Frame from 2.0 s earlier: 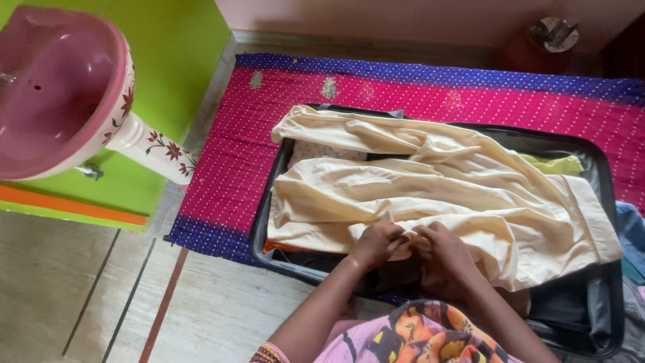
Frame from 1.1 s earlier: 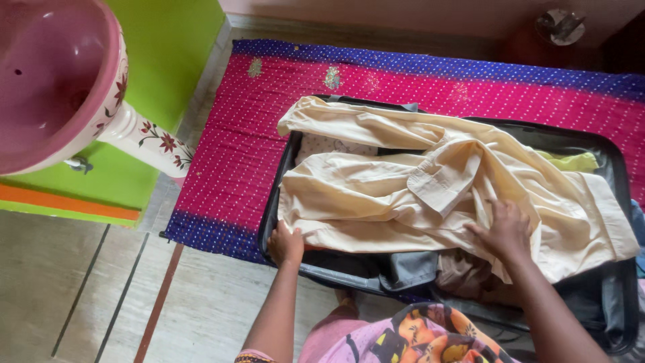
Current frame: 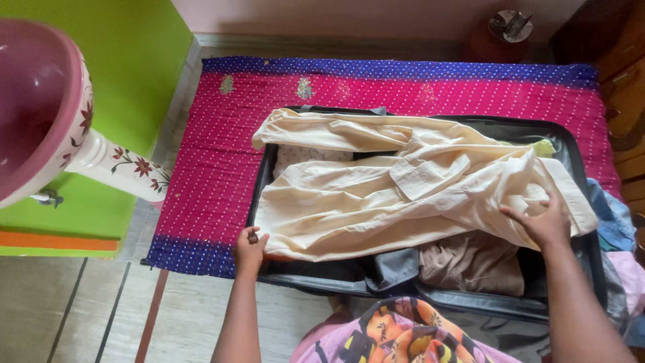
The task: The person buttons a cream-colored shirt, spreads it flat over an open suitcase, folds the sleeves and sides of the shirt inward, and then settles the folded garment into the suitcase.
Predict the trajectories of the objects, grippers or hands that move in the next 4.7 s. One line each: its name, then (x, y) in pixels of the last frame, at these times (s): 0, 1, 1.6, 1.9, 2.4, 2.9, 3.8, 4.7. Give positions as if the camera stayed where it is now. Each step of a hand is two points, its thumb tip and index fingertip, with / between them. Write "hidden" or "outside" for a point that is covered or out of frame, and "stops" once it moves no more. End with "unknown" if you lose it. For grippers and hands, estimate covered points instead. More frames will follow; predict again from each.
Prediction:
cream long-sleeved shirt: (423, 187) (415, 204) (423, 216) (429, 215) (435, 223) (431, 228) (422, 213) (409, 186)
left hand: (269, 238)/(257, 229) (242, 247)/(243, 232) (266, 267)/(261, 247) (268, 281)/(259, 263) (288, 282)/(272, 274) (291, 306)/(265, 276) (301, 188)/(293, 171) (290, 112)/(286, 102)
right hand: (503, 212)/(550, 192) (563, 270)/(562, 277) (602, 272)/(614, 284) (580, 297)/(585, 298) (577, 243)/(591, 236) (538, 192)/(572, 183) (518, 179)/(528, 183) (533, 159)/(546, 156)

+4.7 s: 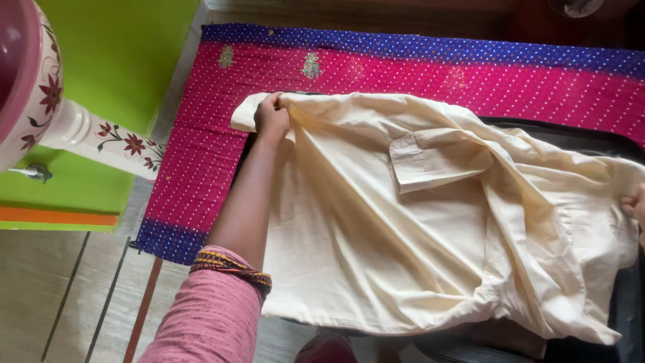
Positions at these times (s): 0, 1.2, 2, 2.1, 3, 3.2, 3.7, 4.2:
cream long-sleeved shirt: (428, 212) (429, 211) (441, 230) (440, 228) (439, 225) (432, 227) (439, 230) (442, 232)
left hand: (286, 107)/(282, 94) (266, 276)/(247, 264) (244, 285)/(234, 279) (251, 285)/(234, 279) (233, 283)/(228, 272) (244, 291)/(232, 288) (245, 296)/(243, 300) (238, 298)/(233, 305)
right hand: (602, 191)/(622, 189) (591, 309)/(606, 303) outside outside/(637, 357) outside outside/(634, 345) outside (614, 342)/(619, 345)

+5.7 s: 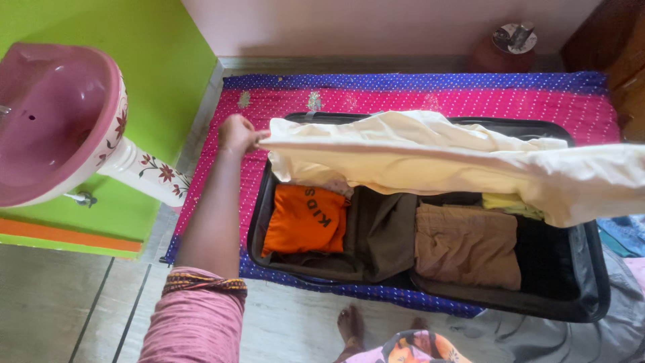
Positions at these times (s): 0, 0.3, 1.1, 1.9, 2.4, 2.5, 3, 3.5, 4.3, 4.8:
cream long-sleeved shirt: (438, 156) (430, 189) (417, 206) (419, 203) (418, 203) (417, 203) (418, 202) (418, 206) (416, 203) (421, 200)
left hand: (266, 134)/(254, 136) (275, 201)/(261, 212) (266, 272)/(252, 275) (308, 268)/(295, 252) stops
right hand: (603, 185)/(595, 191) (588, 227)/(582, 235) (581, 291)/(599, 291) (461, 203)/(464, 199) (465, 197)/(468, 193) (467, 206)/(471, 197) (456, 194)/(458, 186) (490, 163)/(489, 160) (463, 181)/(458, 180) (487, 167)/(487, 163)

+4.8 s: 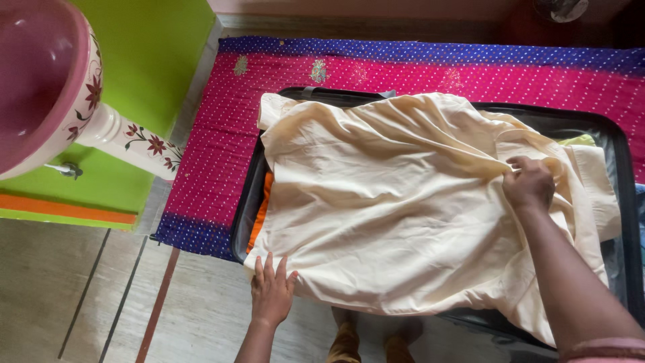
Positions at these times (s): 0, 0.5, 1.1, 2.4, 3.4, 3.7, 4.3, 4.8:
cream long-sleeved shirt: (428, 207) (418, 212) (404, 217) (402, 231) (417, 186) (421, 187) stops
left hand: (296, 274)/(283, 257) (275, 271)/(254, 257) (268, 272)/(266, 276) (242, 284)/(245, 264) (257, 177)/(257, 175) (276, 201)/(257, 181) (271, 225)/(260, 219) (259, 217)/(257, 220)
right hand: (509, 171)/(509, 166) (579, 270)/(589, 269) (540, 326)/(576, 312) outside (594, 212)/(603, 210) (586, 225)/(626, 217) (578, 260)/(580, 269) (614, 268)/(610, 271)

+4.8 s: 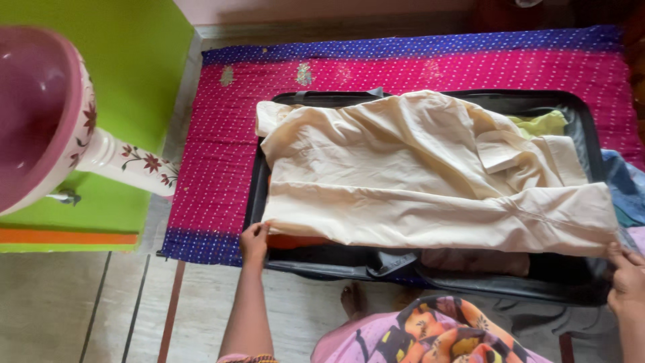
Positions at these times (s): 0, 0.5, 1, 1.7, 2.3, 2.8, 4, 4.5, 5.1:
cream long-sleeved shirt: (423, 179) (432, 185) (418, 199) (429, 192) (440, 192) (429, 193) (426, 188) stops
left hand: (268, 222)/(265, 226) (276, 241)/(263, 236) (344, 244)/(343, 235) (350, 247)/(349, 240) (408, 195)/(408, 187) (403, 205)/(395, 192) (370, 233)/(338, 213) (325, 216)/(331, 214) (315, 238)/(326, 222)
right hand: (607, 237)/(604, 239) (623, 257)/(633, 248) (522, 193)/(541, 168) outside/(643, 41) (445, 198)/(451, 186) (518, 225)/(546, 177) (580, 226)/(579, 221) (585, 238)/(586, 232) (577, 247)/(573, 242)

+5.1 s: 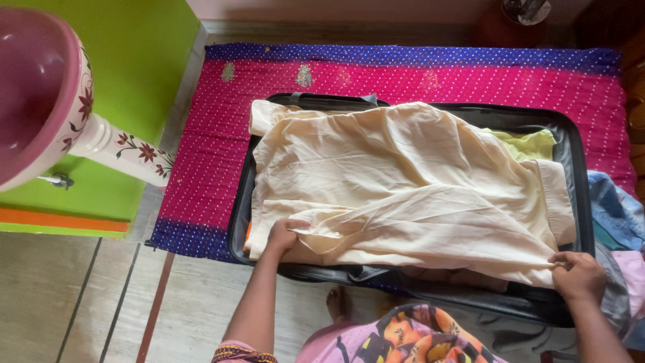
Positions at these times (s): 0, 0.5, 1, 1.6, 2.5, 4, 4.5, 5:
left hand: (294, 238)/(307, 223) (303, 234)/(302, 221) (292, 207)/(289, 192) (291, 218)/(286, 208) (289, 197)/(286, 190) (261, 190)/(264, 188) (277, 169)/(273, 167) (248, 158)/(241, 161)
right hand: (553, 263)/(550, 258) (472, 203)/(471, 183) (483, 201)/(478, 195) (477, 213)/(481, 194) (483, 186)/(490, 171) (509, 177)/(511, 178) (509, 184)/(510, 184) (510, 186)/(505, 181)

